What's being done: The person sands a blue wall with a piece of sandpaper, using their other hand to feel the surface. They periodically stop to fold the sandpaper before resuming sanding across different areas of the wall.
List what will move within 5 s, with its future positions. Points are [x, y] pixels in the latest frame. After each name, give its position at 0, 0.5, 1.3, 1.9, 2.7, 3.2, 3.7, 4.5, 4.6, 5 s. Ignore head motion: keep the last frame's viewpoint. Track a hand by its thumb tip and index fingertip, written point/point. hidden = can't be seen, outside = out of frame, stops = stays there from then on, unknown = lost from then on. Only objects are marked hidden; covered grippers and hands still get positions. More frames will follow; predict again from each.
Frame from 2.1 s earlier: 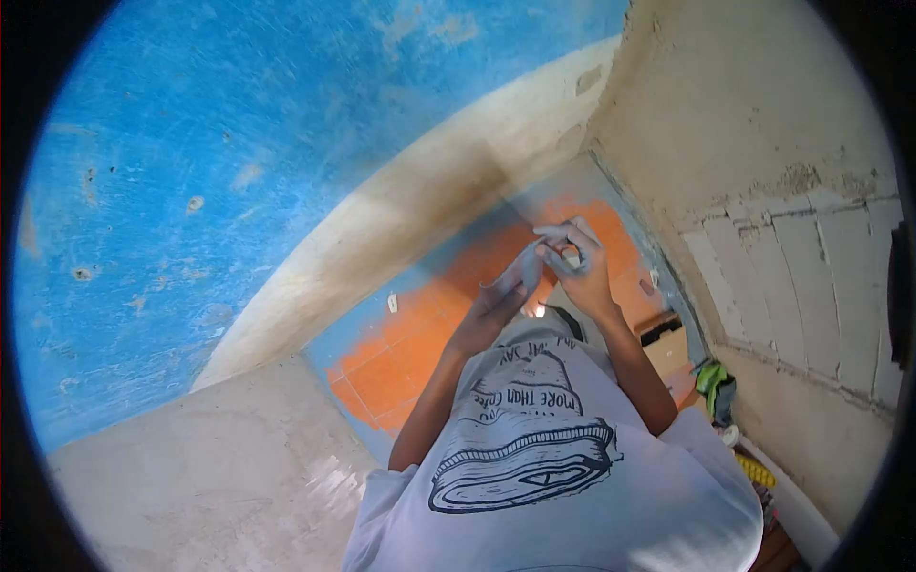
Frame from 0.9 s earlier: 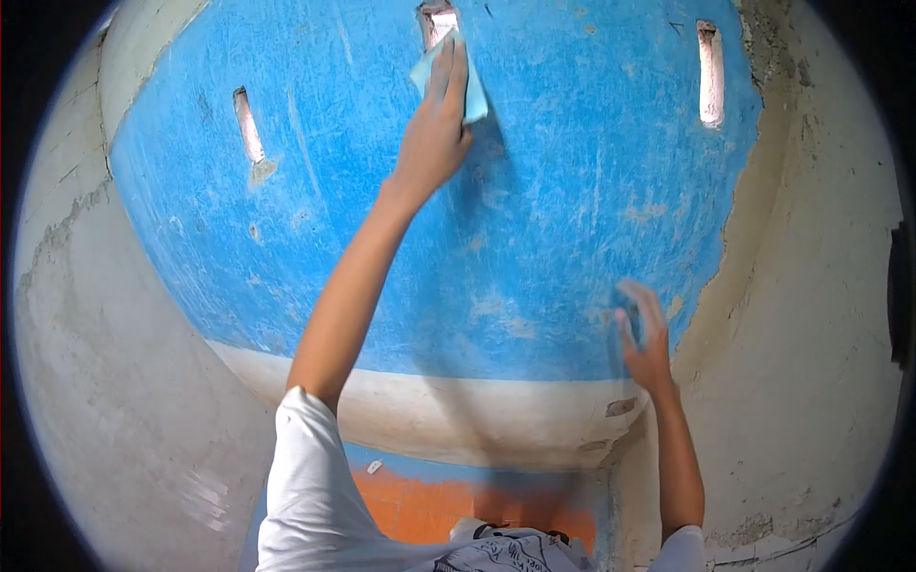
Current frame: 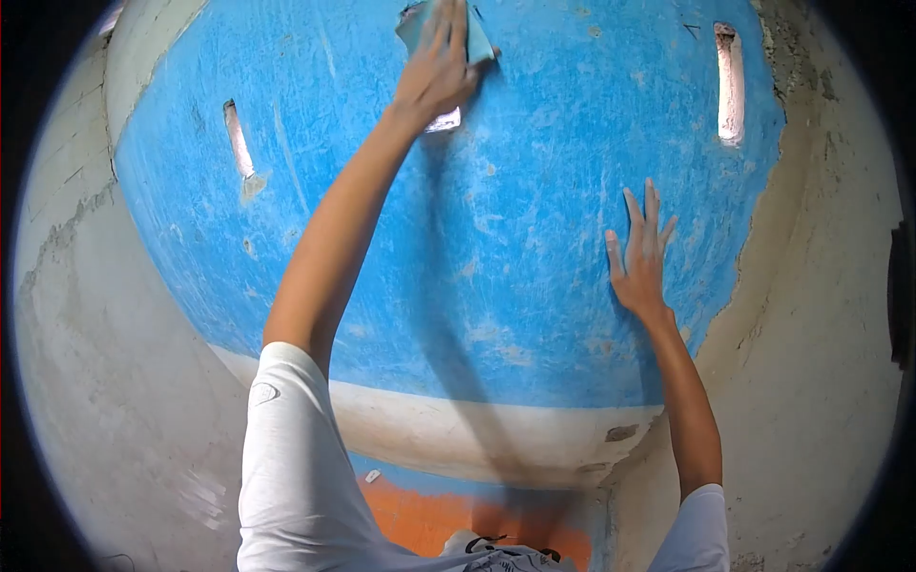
folded sandpaper sheet: [445, 31] [440, 20] [444, 27] [456, 67] [447, 44] [452, 34] [516, 109] [471, 207] [518, 244] [436, 159]
left hand: [470, 61]/outside [472, 42]/outside [478, 47]/outside [484, 90]/[466, 29] [480, 71]/[460, 8] [494, 48]/outside [544, 132]/[522, 72] [513, 242]/[505, 185] [522, 267]/[534, 213] [489, 190]/[469, 136]
right hand: [614, 230]/[630, 191] [609, 214]/[616, 178] [622, 230]/[624, 196] unknown

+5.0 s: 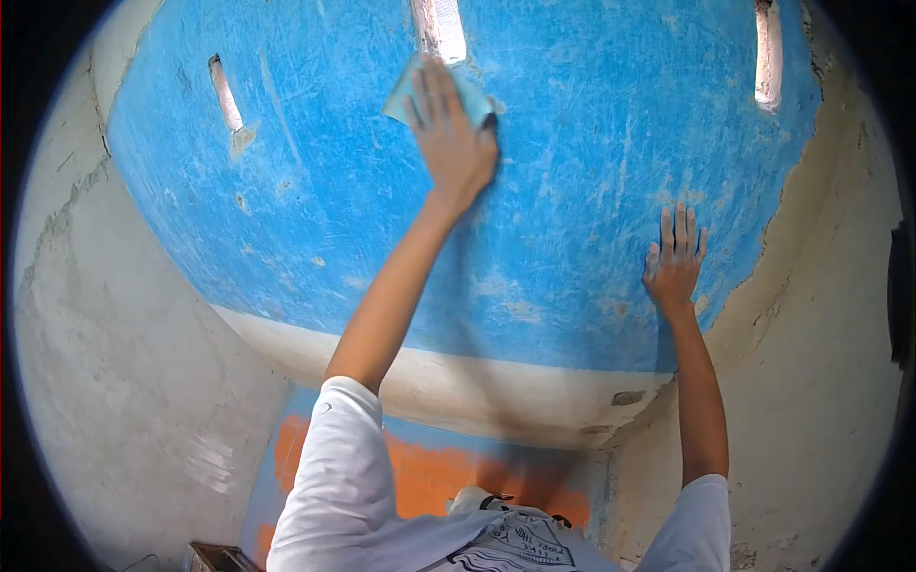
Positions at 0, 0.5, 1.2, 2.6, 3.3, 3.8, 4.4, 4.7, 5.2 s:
folded sandpaper sheet: [438, 96] [423, 164] [446, 245] [508, 411] [518, 422] [518, 340] [478, 315] [483, 316] [496, 311]
left hand: [498, 131]/[476, 71] [484, 195]/[463, 143] [480, 236]/[453, 212] [494, 389]/[500, 387] [518, 409]/[522, 379] [426, 325]/[418, 298] [426, 303]/[399, 272] stops
right hand: [656, 241]/[665, 209] [623, 233]/[647, 200] [622, 240]/[639, 207] [577, 397]/[587, 379] [522, 419]/[523, 410] [515, 352]/[533, 314] [469, 319]/[499, 294] [460, 320]/[492, 294] [473, 317]/[506, 289]

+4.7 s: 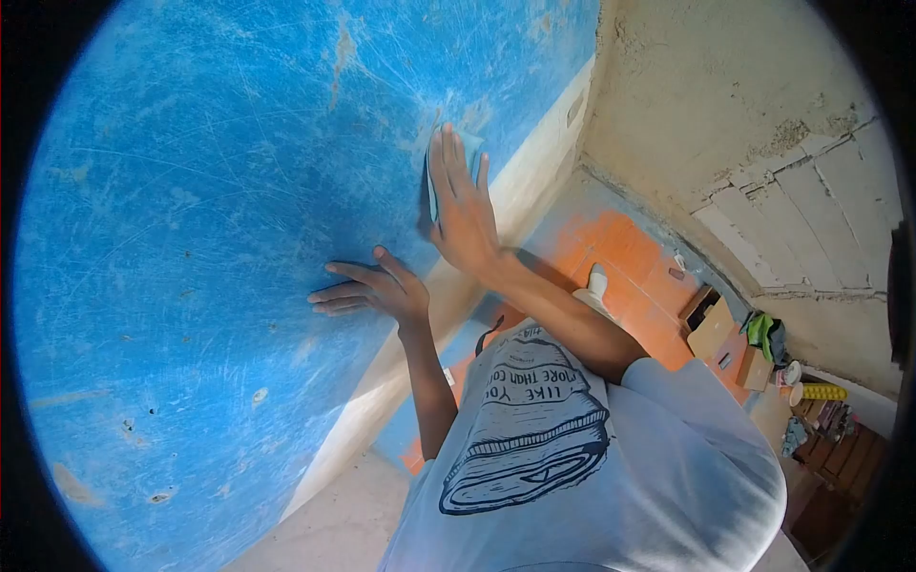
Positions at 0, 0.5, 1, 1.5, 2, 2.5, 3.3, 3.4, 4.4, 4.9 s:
folded sandpaper sheet: [454, 172] [466, 146] [461, 151] [459, 164] [448, 169] [455, 157] [466, 136] [456, 153] [454, 212] [506, 269]
left hand: [385, 247]/[317, 269] [384, 252]/[323, 263] [386, 250]/[325, 258] [386, 247]/[325, 257] [390, 247]/[329, 256] [390, 248]/[327, 261] [392, 249]/[330, 262] [391, 246]/[328, 260] [409, 248]/[352, 246] [476, 263]/[460, 235]
right hand: [433, 210]/[437, 137] [442, 188]/[453, 109] [443, 187]/[453, 113] [446, 201]/[444, 128] [439, 206]/[443, 132] unknown

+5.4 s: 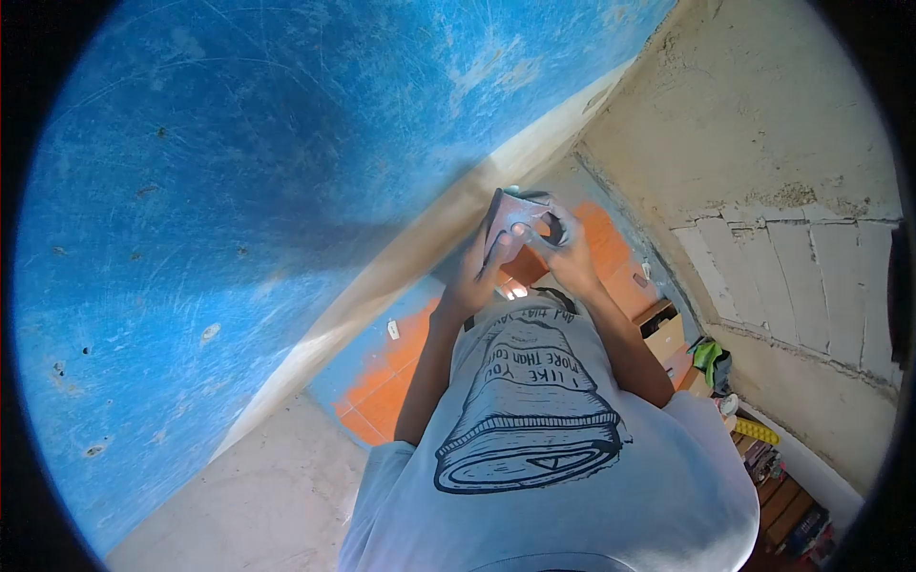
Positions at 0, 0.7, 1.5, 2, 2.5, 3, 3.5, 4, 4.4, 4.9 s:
folded sandpaper sheet: [515, 222] [510, 241] [505, 100] [504, 94] [519, 82] [523, 76] [514, 92] [509, 97] [512, 95] [502, 107]
left hand: [504, 236]/[499, 202] [492, 244]/[488, 238] [378, 177]/[297, 175] [371, 172]/[298, 175] [381, 175]/[303, 184] stops
right hand: [517, 228]/[522, 202] [515, 235]/[516, 229] [496, 71]/[512, 80] [498, 66]/[519, 67] [508, 58]/[525, 62] [506, 60]/[530, 63] [500, 68]/[519, 70] [496, 71]/[515, 75] [497, 70]/[516, 72] [488, 77]/[510, 77]

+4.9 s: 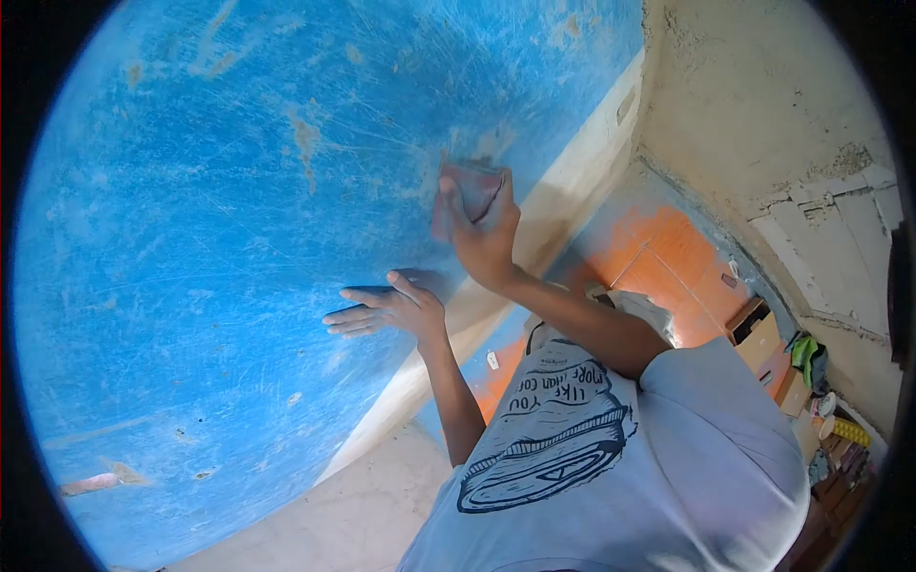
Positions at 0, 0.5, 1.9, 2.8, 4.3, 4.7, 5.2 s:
folded sandpaper sheet: [468, 197] [480, 163] [481, 161] [482, 148] [481, 147] [475, 176] [480, 149]
right hand: [443, 177]/[471, 162] [452, 156]/[481, 139] [455, 153]/[485, 136] [456, 143]/[486, 130] [453, 143]/[488, 128] [451, 152]/[481, 138] [455, 147]/[488, 130]

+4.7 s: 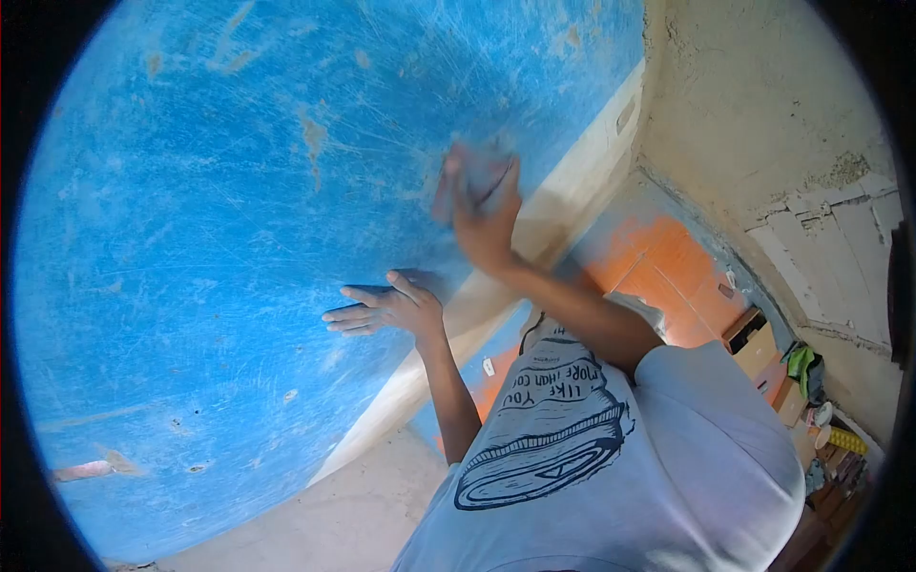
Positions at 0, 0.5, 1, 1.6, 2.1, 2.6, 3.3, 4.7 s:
folded sandpaper sheet: [474, 180] [480, 155] [469, 235] [488, 324] [554, 344] [615, 252] [543, 198] [520, 182]
right hand: [451, 156]/[481, 144] [455, 152]/[488, 136] [446, 241]/[472, 206] [475, 326]/[485, 312] [544, 344]/[549, 332] [608, 241]/[607, 242] [531, 182]/[536, 178] [515, 155]/[516, 159]

